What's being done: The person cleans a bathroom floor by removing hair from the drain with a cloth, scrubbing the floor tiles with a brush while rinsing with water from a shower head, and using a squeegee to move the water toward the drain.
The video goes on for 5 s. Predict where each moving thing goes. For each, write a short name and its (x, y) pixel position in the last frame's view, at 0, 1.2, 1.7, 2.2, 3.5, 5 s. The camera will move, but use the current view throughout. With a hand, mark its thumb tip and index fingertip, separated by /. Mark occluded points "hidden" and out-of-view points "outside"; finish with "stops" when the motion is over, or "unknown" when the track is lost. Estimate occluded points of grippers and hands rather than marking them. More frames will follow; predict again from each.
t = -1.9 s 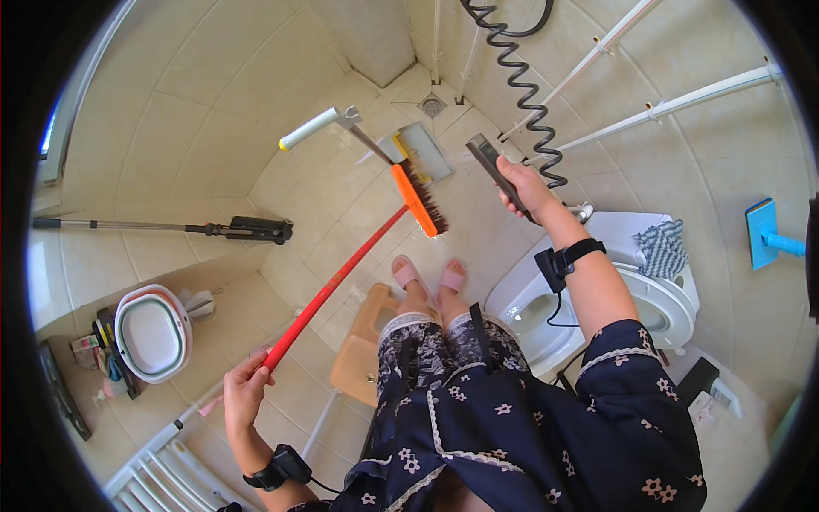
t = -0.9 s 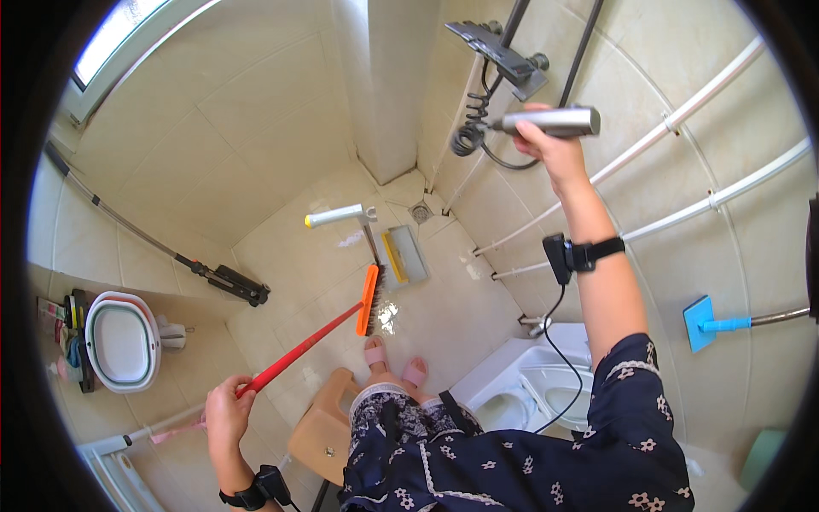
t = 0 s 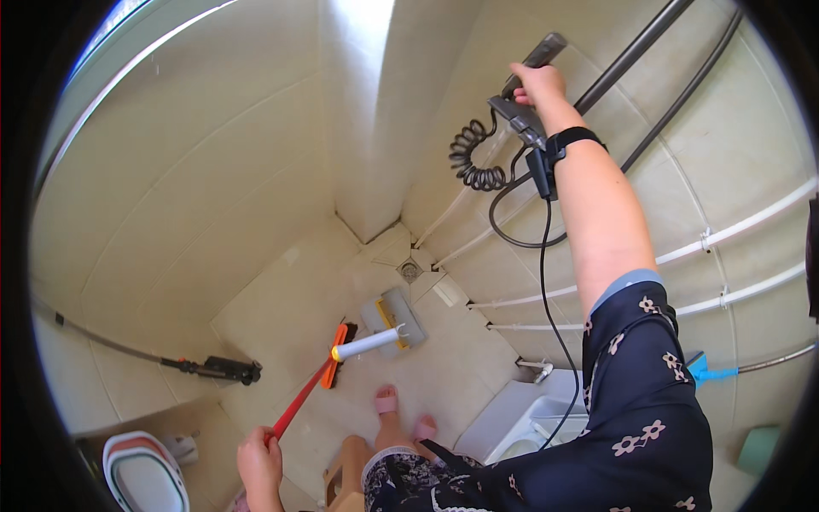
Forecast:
orange floor brush with red handle: (307, 389) (400, 405) (460, 428) (481, 427) (482, 426) (462, 398)
dark gray handheld shower sprayer: (534, 64) (531, 88) (531, 88) hidden hidden hidden
long-handled gray dustpan with yellow comb: (388, 320) (388, 320) (388, 320) (384, 318) (395, 325) (391, 349)
left hand: (272, 440)/(271, 434) (394, 463)/(391, 449) (500, 478)/(507, 453) (381, 338)/(373, 314) (402, 332)/(391, 325) (403, 364)/(397, 356)
right hand: (512, 65)/(519, 80) (419, 419)/(418, 417) (456, 441)/(452, 448) (525, 494)/(513, 477) (532, 504)/(535, 486) (498, 475)/(501, 462)

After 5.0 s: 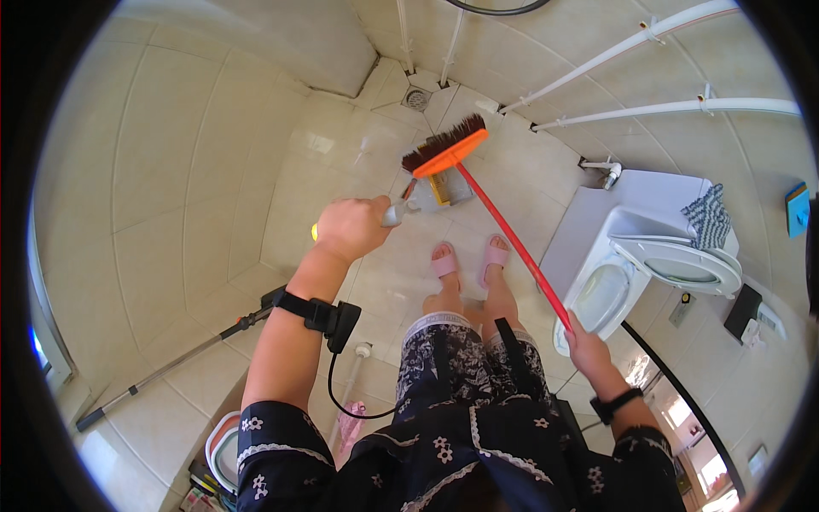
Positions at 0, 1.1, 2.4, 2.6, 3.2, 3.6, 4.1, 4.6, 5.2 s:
orange floor brush with red handle: (508, 232) (553, 223) (572, 204) (552, 207) (545, 233) (542, 247) (574, 236) (538, 226) (515, 230)
long-handled gray dustpan with yellow comb: (422, 191) (442, 186) (457, 182) (453, 180) (434, 187) (436, 184) (389, 175) (396, 172) (391, 191)
left hand: (391, 223)/(381, 215) (398, 221)/(381, 215) (389, 222)/(370, 218) (391, 221)/(374, 216) (398, 223)/(379, 220) (402, 219)/(383, 213) (392, 339)/(390, 335) (392, 352)/(392, 346) (404, 329)/(405, 321)
right hand: (568, 333)/(572, 313) (612, 305)/(612, 282) (635, 278)/(628, 255) (610, 292)/(607, 269) (594, 310)/(596, 289) (591, 332)/(594, 311) (615, 342)/(615, 320) (606, 317)/(603, 295) (582, 329)/(586, 303)

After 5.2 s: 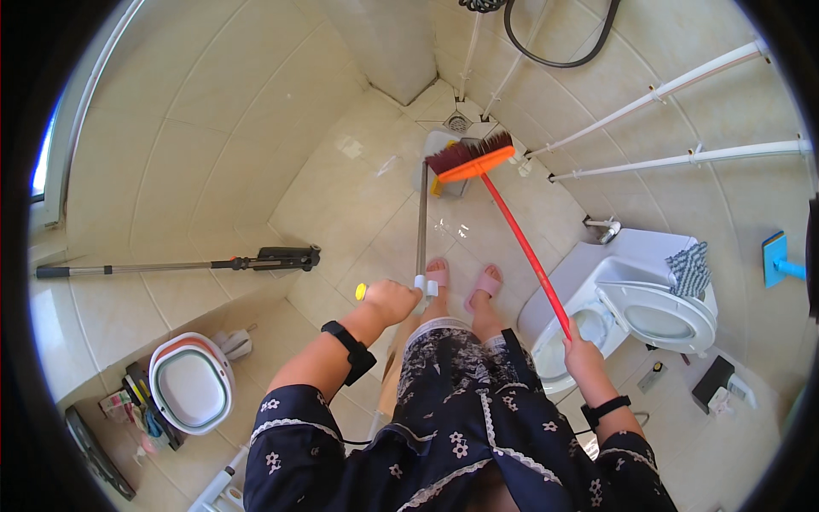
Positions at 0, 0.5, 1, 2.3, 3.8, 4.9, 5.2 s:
orange floor brush with red handle: (523, 243) (512, 215) (516, 245) (493, 255) (497, 244) (456, 191) (426, 221)
long-handled gray dustpan with yellow comb: (429, 183) (434, 185) (429, 192) (403, 181) (377, 217) (384, 239) (357, 270)
left hand: (405, 303)/(408, 298) (415, 294)/(418, 288) (429, 265)/(433, 258) (367, 174)/(361, 179) (267, 318)/(263, 319) (260, 309)/(258, 308) (261, 339)/(256, 334)
right hand: (565, 341)/(572, 320) (556, 314)/(563, 289) (564, 347)/(570, 321) (530, 340)/(535, 322) (540, 311)/(528, 306) (492, 241)/(486, 236) (465, 277)/(457, 273)

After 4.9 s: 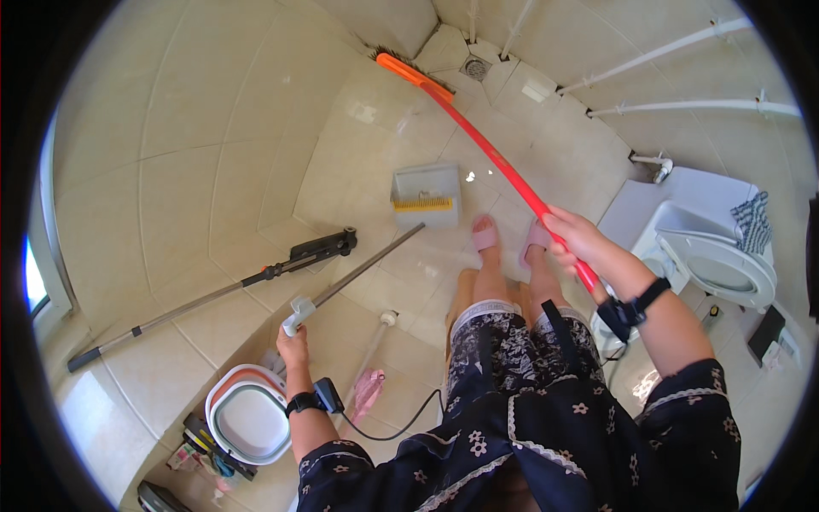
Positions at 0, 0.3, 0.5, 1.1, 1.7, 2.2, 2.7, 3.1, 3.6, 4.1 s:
orange floor brush with red handle: (495, 157) (467, 204) (418, 210) (390, 153) (424, 125) (438, 189) (553, 215) (567, 243) (576, 192) (551, 169)
long-handled gray dustpan with yellow comb: (418, 216) (395, 264) (382, 277) (365, 272) (371, 262) (377, 253) (377, 232) (398, 206) (407, 203) (395, 199)
left hand: (301, 325)/(299, 325) (308, 362)/(302, 358) (315, 370)/(314, 365) (334, 360)/(333, 355) (349, 367)/(348, 363) (342, 356)/(342, 351) (324, 308)/(324, 301) (326, 277)/(327, 270) (327, 278)/(328, 273) (332, 265)/(333, 260)
right hand: (550, 215)/(540, 207) (525, 268)/(514, 262) (453, 236)/(465, 236) (462, 182)/(461, 172) (490, 131)/(498, 142) (508, 220)/(497, 209) (614, 295)/(608, 260) (607, 328)/(603, 299) (618, 297)/(619, 263) (541, 208)/(539, 195)

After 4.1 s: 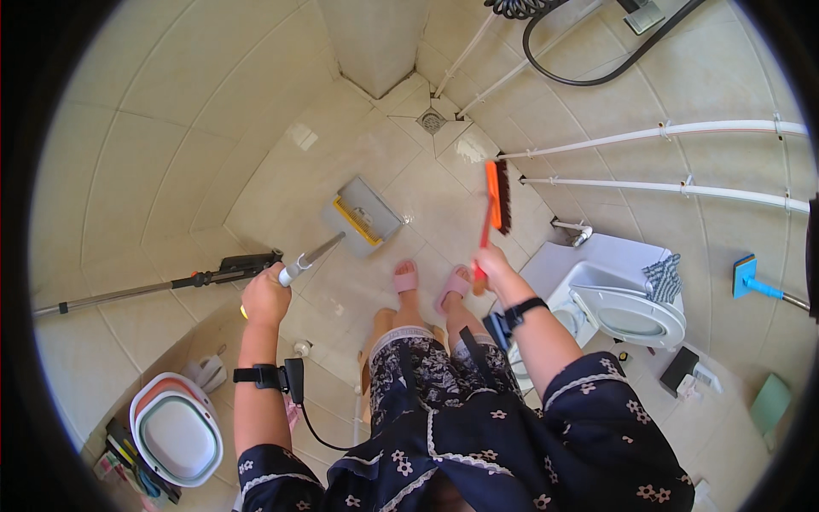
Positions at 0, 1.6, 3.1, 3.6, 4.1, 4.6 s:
orange floor brush with red handle: (488, 224) (609, 245) (657, 223) stops
dark gray handheld shower sprayer: outside outside outside (515, 100) (490, 125) (495, 102)
long-handled gray dustpan with yellow comb: (349, 229) (409, 227) (407, 205) (419, 109) (418, 103) (410, 134)
left hand: (280, 281)/(281, 276) (327, 264)/(317, 259) (384, 303)/(379, 308) (388, 209)/(382, 222) (399, 212)/(390, 220) (405, 255)/(390, 264)
right hand: (475, 256)/(473, 245) (660, 269)/(650, 262) outside (509, 74)/(502, 103) (482, 105)/(481, 135) (492, 74)/(482, 108)

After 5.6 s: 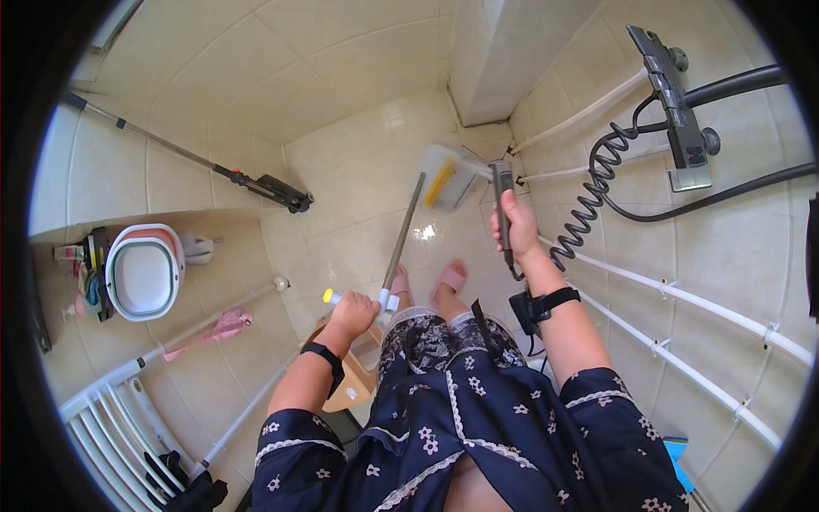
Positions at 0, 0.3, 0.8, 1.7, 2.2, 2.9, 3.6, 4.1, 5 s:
dark gray handheld shower sprayer: (504, 206) (525, 206) (548, 207) (514, 203) (537, 219) (510, 245) (554, 248) (545, 238) (531, 237)
long-handled gray dustpan with yellow comb: (431, 183) (435, 182) (459, 185) (442, 164) (432, 158) (404, 221) (445, 217) (442, 178) (426, 168)
left hand: (370, 311)/(367, 310) (357, 319)/(353, 317) (348, 301)/(346, 290) (338, 239)/(354, 234) (369, 249)/(366, 241) (360, 244)/(351, 229) (324, 266)/(318, 267) (326, 292)/(329, 296) (362, 300)/(363, 301)
right hand: (509, 189)/(497, 209) (530, 187)/(514, 207) (556, 186)/(538, 205) (515, 186)/(497, 206) (547, 203)/(527, 220) (518, 230)/(503, 250) (564, 231)/(546, 249) (557, 220)/(535, 237) (535, 219)/(520, 237)

